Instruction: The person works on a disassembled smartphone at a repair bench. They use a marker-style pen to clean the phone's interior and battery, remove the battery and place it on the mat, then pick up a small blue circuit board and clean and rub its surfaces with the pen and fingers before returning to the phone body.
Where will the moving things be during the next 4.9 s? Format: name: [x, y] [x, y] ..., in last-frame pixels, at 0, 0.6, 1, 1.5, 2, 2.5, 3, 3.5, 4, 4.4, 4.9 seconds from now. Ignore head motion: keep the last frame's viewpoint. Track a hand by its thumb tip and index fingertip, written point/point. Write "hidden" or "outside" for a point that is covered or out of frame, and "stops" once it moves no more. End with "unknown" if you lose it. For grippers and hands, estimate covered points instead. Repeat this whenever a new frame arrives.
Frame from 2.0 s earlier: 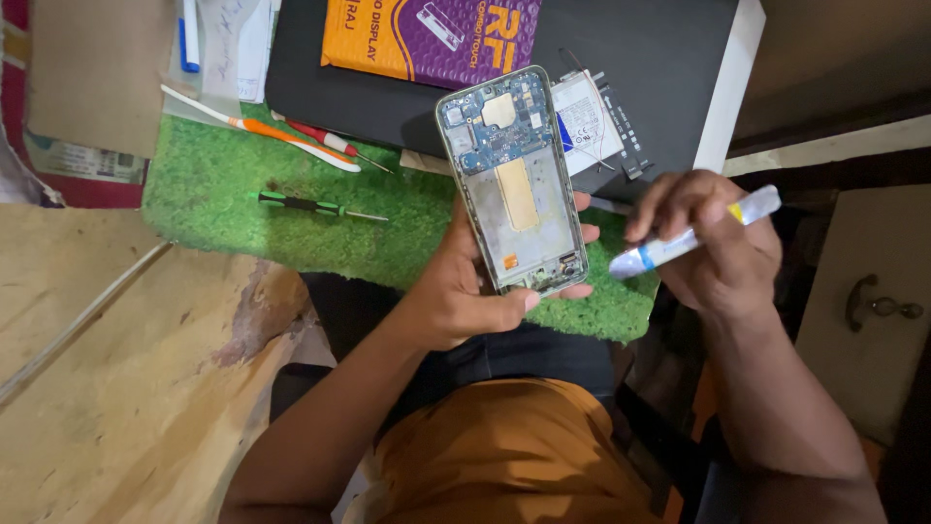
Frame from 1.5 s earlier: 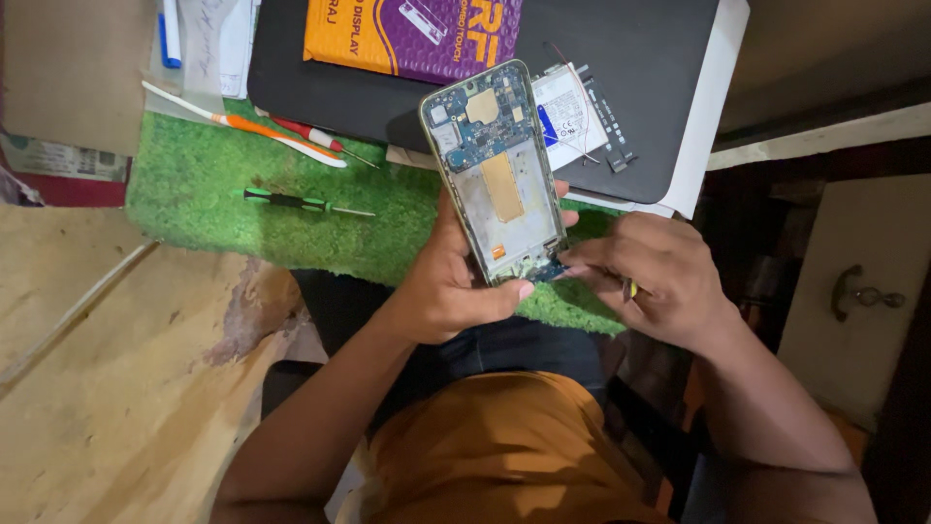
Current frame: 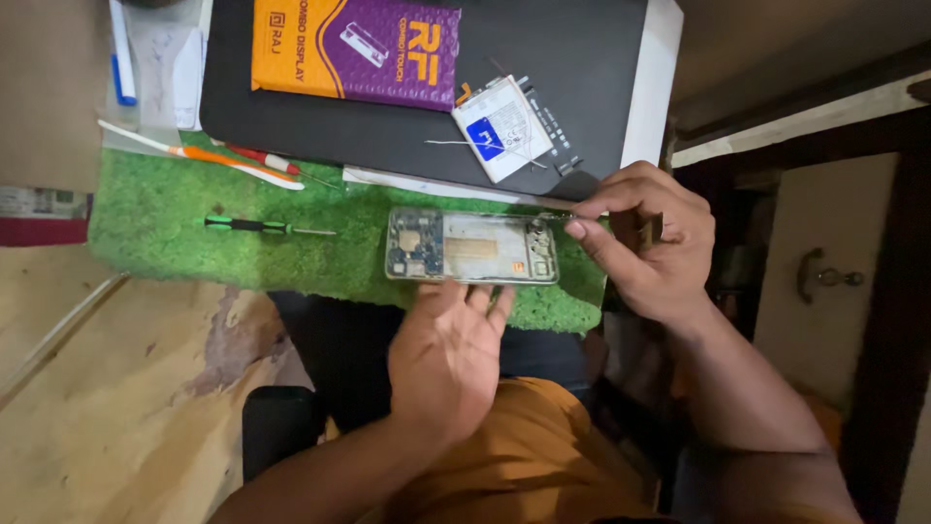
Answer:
small blue circuit board: [553, 218] [518, 232] [492, 246] [473, 256] [501, 246] [515, 257] [511, 273] [516, 283] stops
white pen-like scraper tool: [650, 229] [618, 241] [580, 260] [607, 248] [631, 238] [654, 228] [584, 335] [592, 346] [595, 352] [598, 351] [585, 349]
left hand: [450, 292]/[459, 240] [419, 315]/[439, 264] [427, 345]/[418, 295] [487, 277]/[470, 227] [506, 270]/[505, 213] [526, 282]/[521, 239] [528, 296]/[515, 252] [532, 304]/[520, 261] stops
right hand: [576, 224]/[587, 211] [549, 239]/[555, 224] [520, 256]/[526, 239] [507, 264]/[513, 257] [599, 264]/[576, 251] [731, 188]/[636, 215] [555, 319]/[563, 307] [552, 329]/[565, 317] [556, 338]/[564, 321] [552, 329]/[565, 322] [552, 335]/[556, 316]

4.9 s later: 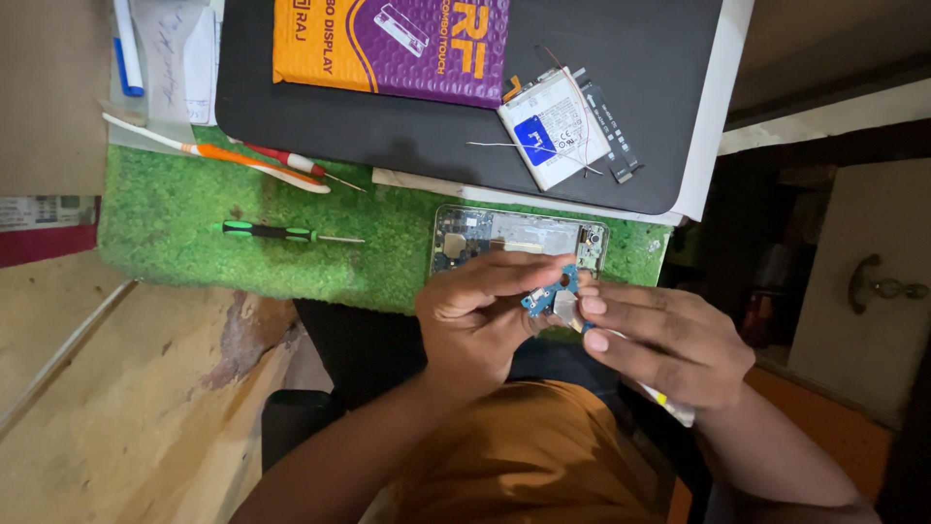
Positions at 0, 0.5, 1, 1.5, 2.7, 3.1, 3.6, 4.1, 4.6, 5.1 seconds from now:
small blue circuit board: [548, 294] [551, 299] [549, 302] [548, 302] [557, 292] [559, 295] [562, 301] [563, 301] [556, 314] [554, 316]
white pen-like scraper tool: [621, 362] [619, 368] [624, 372] [623, 373] [642, 370] [648, 377] [649, 382] [649, 382] [647, 379] [638, 375]
left hand: [562, 313]/[556, 276] [562, 312]/[557, 282] [561, 314]/[555, 286] [558, 314]/[553, 290] [562, 319]/[572, 255] [564, 329]/[579, 263] [563, 333]/[579, 282] [565, 335]/[581, 279] [566, 319]/[564, 293] [564, 318]/[560, 290]
right hand: [585, 344]/[592, 327] [582, 344]/[592, 331] [580, 337]/[596, 333] [579, 340]/[594, 336] [595, 347]/[608, 340] [602, 363]/[611, 351] [602, 365]/[616, 354] [603, 368]/[617, 357] [591, 351]/[611, 347] [583, 360]/[600, 352]

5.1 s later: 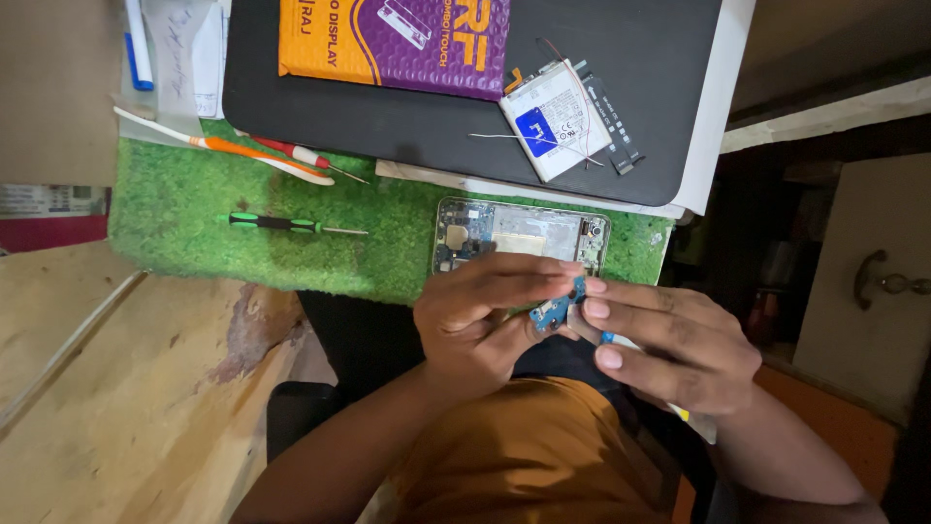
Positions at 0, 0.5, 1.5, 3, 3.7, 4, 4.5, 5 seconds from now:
small blue circuit board: [556, 309] [556, 314] [555, 286] [575, 286] stops
left hand: [566, 311]/[562, 283] [566, 313]/[561, 288] [557, 317]/[566, 252] [553, 317]/[593, 257] stops
right hand: [585, 353]/[602, 345] [589, 358]/[601, 347] [603, 345]/[615, 340] [598, 368]/[604, 350] stops

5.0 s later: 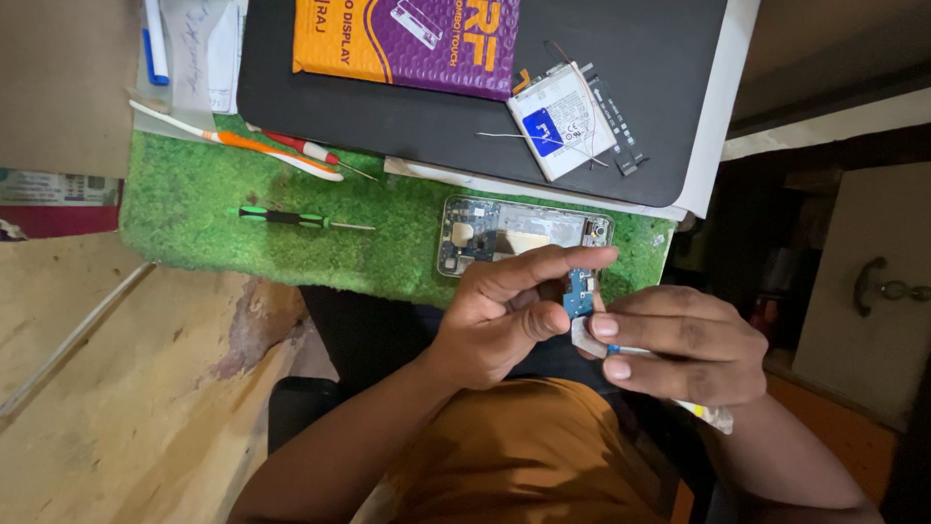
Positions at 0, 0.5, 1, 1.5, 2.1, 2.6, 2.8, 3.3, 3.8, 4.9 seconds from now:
small blue circuit board: [579, 293] [577, 293] [576, 292] [578, 295] [577, 297] [577, 295] [564, 298] [566, 306] [565, 306] [556, 281]
left hand: [560, 322]/[599, 264] [556, 321]/[595, 262] [557, 322]/[595, 263] [560, 325]/[597, 267] [561, 326]/[595, 268] [563, 324]/[591, 263] [565, 331]/[561, 253] [570, 326]/[559, 293] [571, 325]/[562, 293] [550, 309]/[561, 242]
right hand: [598, 370]/[613, 357] [597, 368]/[609, 356] [596, 367]/[607, 355] [605, 378]/[611, 362] [606, 382]/[610, 365] [606, 372]/[612, 358] [593, 334]/[621, 334] [591, 349]/[615, 343] [589, 354]/[603, 344] [604, 363]/[614, 351]

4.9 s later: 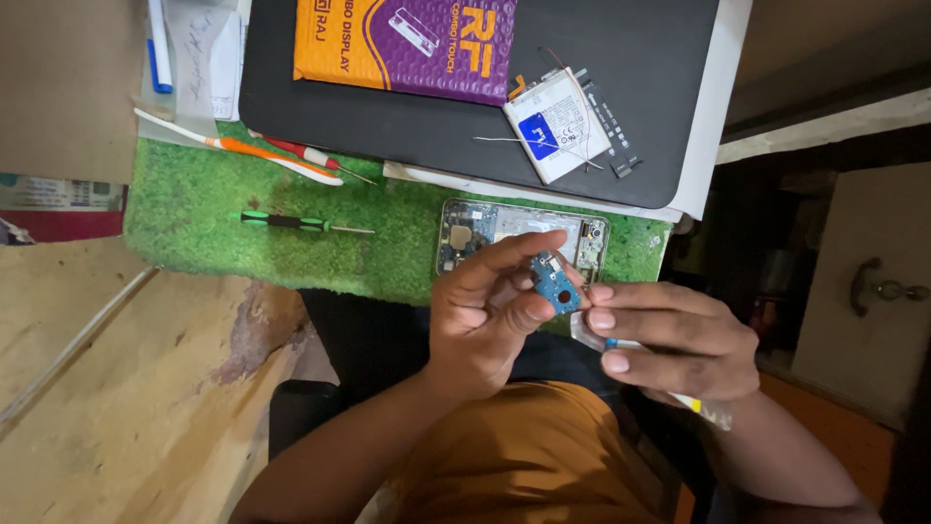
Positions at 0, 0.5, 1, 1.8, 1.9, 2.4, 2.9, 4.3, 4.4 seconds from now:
small blue circuit board: [554, 282] [553, 286] [554, 294] [551, 287] [552, 287] [552, 288] [552, 281] [522, 245] [520, 250]
white pen-like scraper tool: [650, 371] [684, 361] [686, 313] [681, 308] [684, 312] [685, 317] [674, 322] [599, 288] [590, 290]
left hand: [549, 310]/[559, 245] [550, 312]/[549, 251] [559, 319]/[540, 267] [555, 310]/[540, 258] [554, 312]/[540, 260] [556, 311]/[543, 261] [561, 304]/[530, 270] [539, 256]/[546, 215] [539, 257]/[550, 217]
right hand: [603, 364]/[612, 352] [642, 336]/[629, 322] [650, 314]/[643, 302] [645, 308]/[638, 296] [644, 311]/[639, 294] [645, 318]/[638, 302] [632, 309]/[633, 285] [612, 352]/[573, 263] [602, 336]/[572, 268]

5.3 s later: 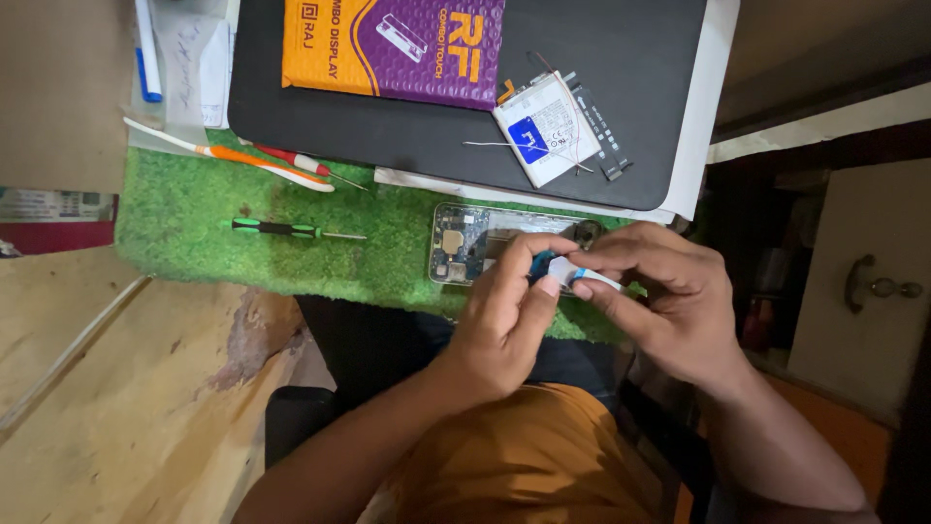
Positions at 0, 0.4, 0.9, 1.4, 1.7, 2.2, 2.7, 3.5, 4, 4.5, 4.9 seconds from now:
small blue circuit board: [540, 266] [537, 267] [536, 270] [536, 276] [535, 278] [536, 279] [537, 279] [536, 276] [540, 262] [557, 274] [555, 275]
white pen-like scraper tool: [610, 285] [600, 290] [572, 286] [574, 290] [572, 292] [570, 292] [574, 290] [572, 290] [602, 272] [599, 301] [604, 305]
left hand: [550, 282]/[568, 245] [547, 273]/[562, 249] [548, 277]/[562, 256] [550, 281]/[563, 260] [549, 282]/[559, 262] [549, 285]/[561, 268] [552, 285]/[566, 264] [549, 284]/[563, 263] [550, 269]/[578, 252] [564, 292]/[576, 271] [565, 291]/[578, 268]
right hand: [583, 289]/[581, 259] [577, 290]/[576, 267] [573, 298]/[574, 281] [573, 302]/[573, 286] [570, 305]/[571, 285] [569, 303]/[577, 284] [572, 300]/[580, 285] [573, 301]/[574, 286] [610, 265]/[606, 239] [594, 285]/[598, 249] [598, 287]/[597, 252]

